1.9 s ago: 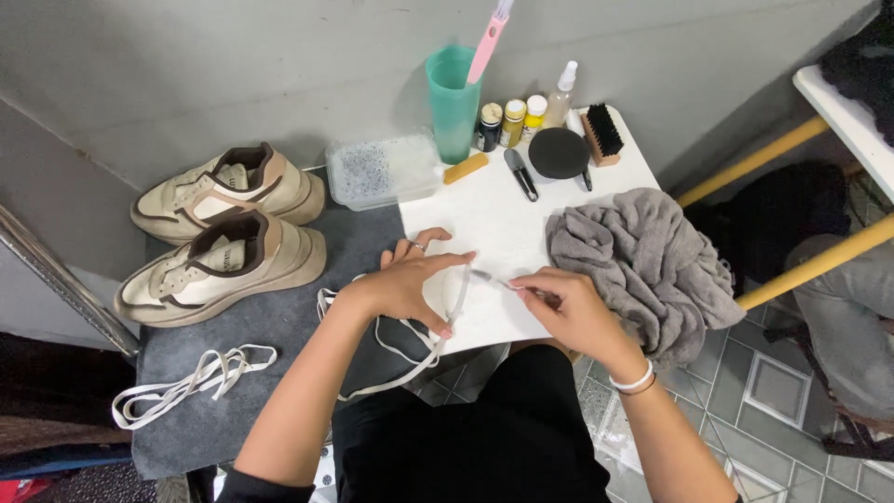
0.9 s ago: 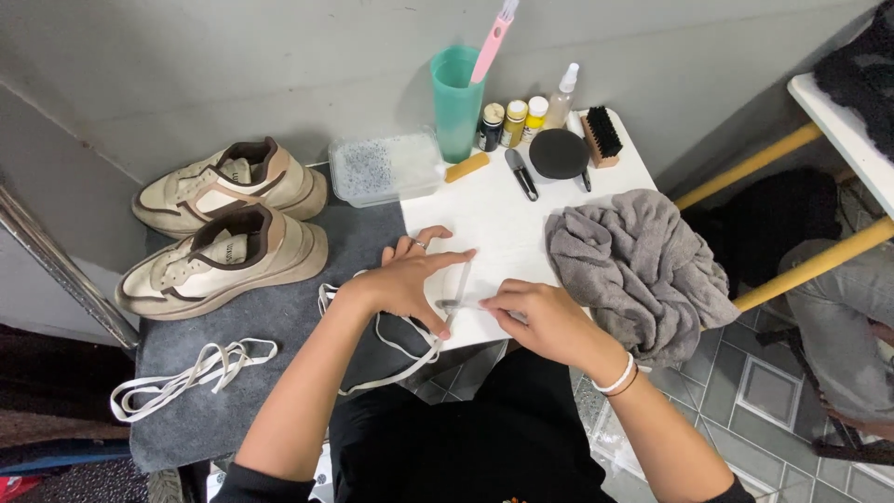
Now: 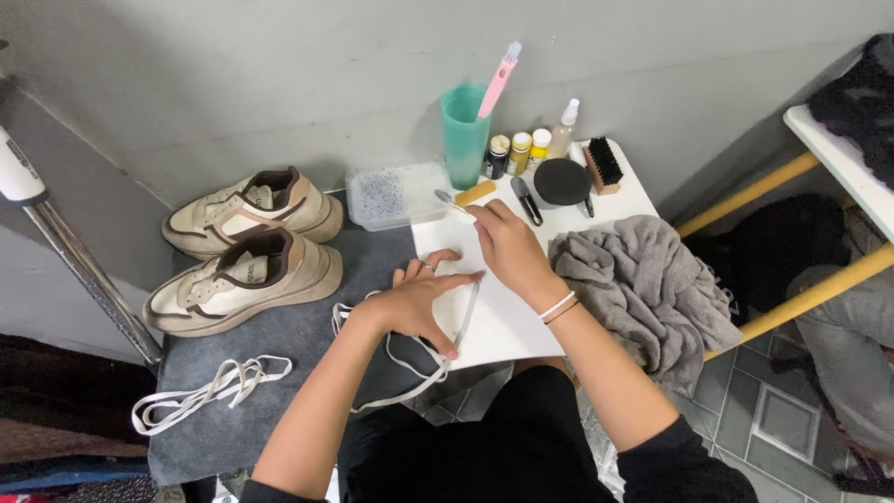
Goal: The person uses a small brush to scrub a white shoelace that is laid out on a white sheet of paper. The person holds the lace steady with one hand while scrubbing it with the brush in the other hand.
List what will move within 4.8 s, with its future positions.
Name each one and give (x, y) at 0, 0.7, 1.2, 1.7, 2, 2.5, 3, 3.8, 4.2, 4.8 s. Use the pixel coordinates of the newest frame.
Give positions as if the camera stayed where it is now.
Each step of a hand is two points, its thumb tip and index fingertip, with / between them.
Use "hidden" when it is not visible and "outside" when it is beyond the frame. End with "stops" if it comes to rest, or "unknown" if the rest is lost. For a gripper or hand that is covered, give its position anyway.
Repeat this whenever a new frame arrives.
small white toothbrush: (467, 211) (495, 269) (480, 265) (475, 271) (472, 267) (479, 263) (505, 259) (510, 306) (497, 318) (494, 323)
white shoelace: (411, 394) (415, 392) (350, 409) (352, 411) (351, 410) (352, 411) (347, 391) (410, 393) stops
left hand: (457, 369)/(476, 280) (461, 351)/(456, 286) (457, 361)/(450, 356) (452, 358)/(449, 368) (451, 356)/(449, 365) (452, 356)/(452, 347) (446, 341)/(450, 324) (458, 342)/(476, 288) (454, 351)/(473, 285) (455, 352)/(474, 285)
right hand: (481, 224)/(467, 213) (499, 278)/(490, 275) (487, 270)/(481, 269) (482, 276)/(477, 279) (482, 273)/(483, 279) (489, 270)/(490, 280) (519, 267)/(508, 262) (527, 324)/(509, 311) (516, 331)/(502, 329) (512, 336)/(498, 337)

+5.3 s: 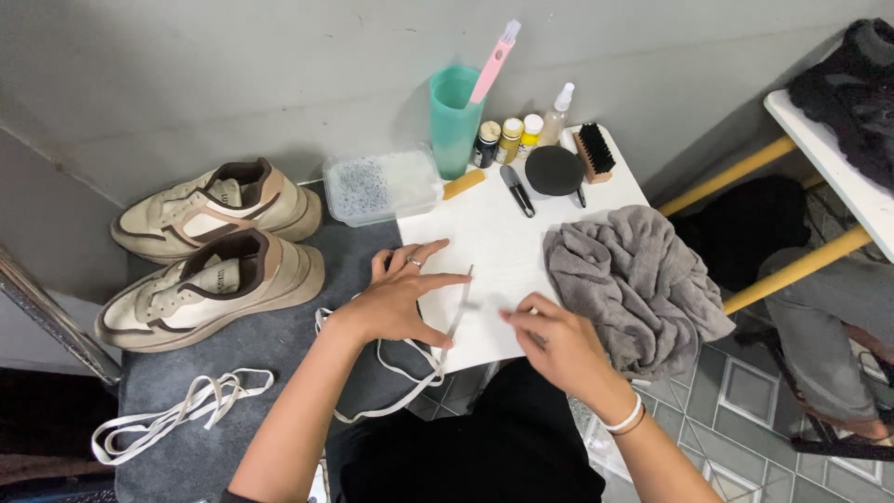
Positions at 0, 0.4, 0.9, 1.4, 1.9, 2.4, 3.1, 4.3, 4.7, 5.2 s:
small white toothbrush: (501, 313) (498, 316) (492, 334) (499, 316) (497, 318) (493, 308) (495, 291) (503, 282) (503, 282) (500, 291)
right hand: (518, 328)/(506, 331) (516, 330)/(503, 333) (509, 343)/(495, 346) (516, 332)/(504, 333) (516, 331)/(502, 332) (513, 321)/(500, 322) (513, 306)/(499, 303) (521, 297)/(509, 298) (519, 298)/(506, 296) (517, 303)/(503, 304)

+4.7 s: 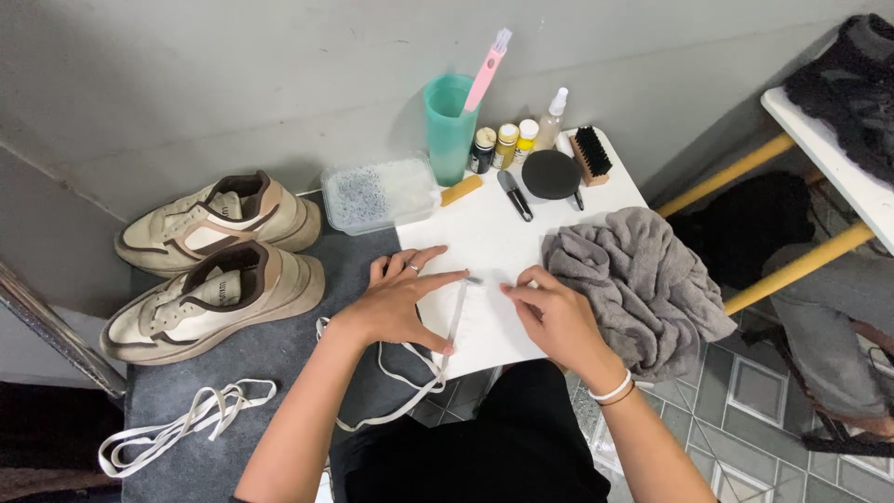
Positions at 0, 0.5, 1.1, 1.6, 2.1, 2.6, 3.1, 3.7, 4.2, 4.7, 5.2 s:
small white toothbrush: (501, 286) (499, 295) (498, 296) (504, 289) (497, 301) (502, 299) (494, 312) (493, 330) (499, 317) (490, 330) (497, 310)
right hand: (518, 302)/(506, 301) (516, 307)/(503, 309) (512, 310)/(501, 311) (523, 302)/(508, 302) (515, 312)/(503, 315) (519, 314)/(506, 320) (512, 322)/(499, 327) (514, 340)/(499, 341) (518, 332)/(502, 332) (511, 342)/(497, 343) (514, 327)/(500, 328)

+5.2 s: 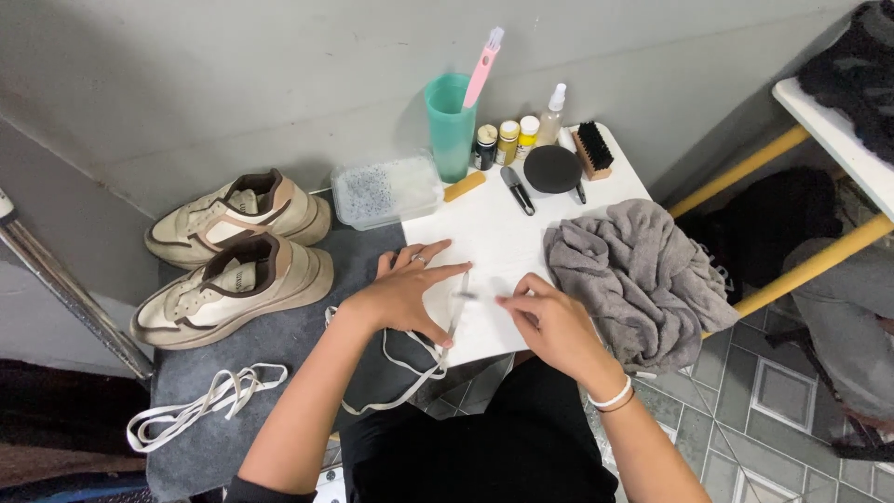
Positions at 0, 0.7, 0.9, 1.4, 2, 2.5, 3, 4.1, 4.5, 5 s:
small white toothbrush: (497, 299) (491, 307) (492, 307) (498, 299) (503, 284) (491, 303) (501, 292) (493, 302) (486, 297) (482, 320)
right hand: (514, 316)/(501, 316) (512, 318)/(499, 321) (512, 319)/(499, 319) (516, 315)/(501, 315) (522, 297)/(508, 296) (508, 314)/(495, 317) (518, 308)/(506, 311) (508, 312)/(493, 307) (504, 312)/(494, 314) (500, 323)/(488, 328)

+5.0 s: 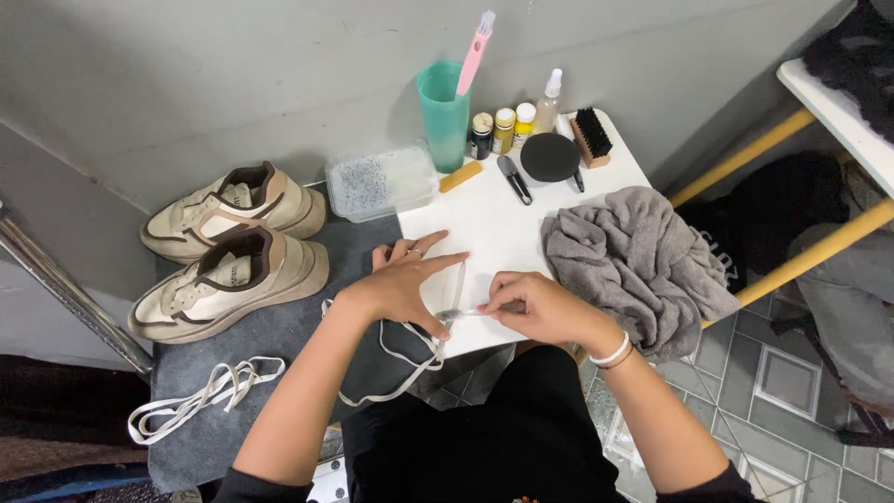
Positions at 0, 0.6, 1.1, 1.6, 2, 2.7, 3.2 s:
small white toothbrush: (478, 312) (490, 322) (499, 234) (448, 199) (495, 240) (495, 270) (499, 272)
right hand: (496, 314)/(484, 319) (506, 337)/(494, 340) (515, 249)/(500, 234) (471, 218)/(450, 204) (512, 255)/(495, 245) (511, 283)/(499, 281) (515, 287)/(503, 287)

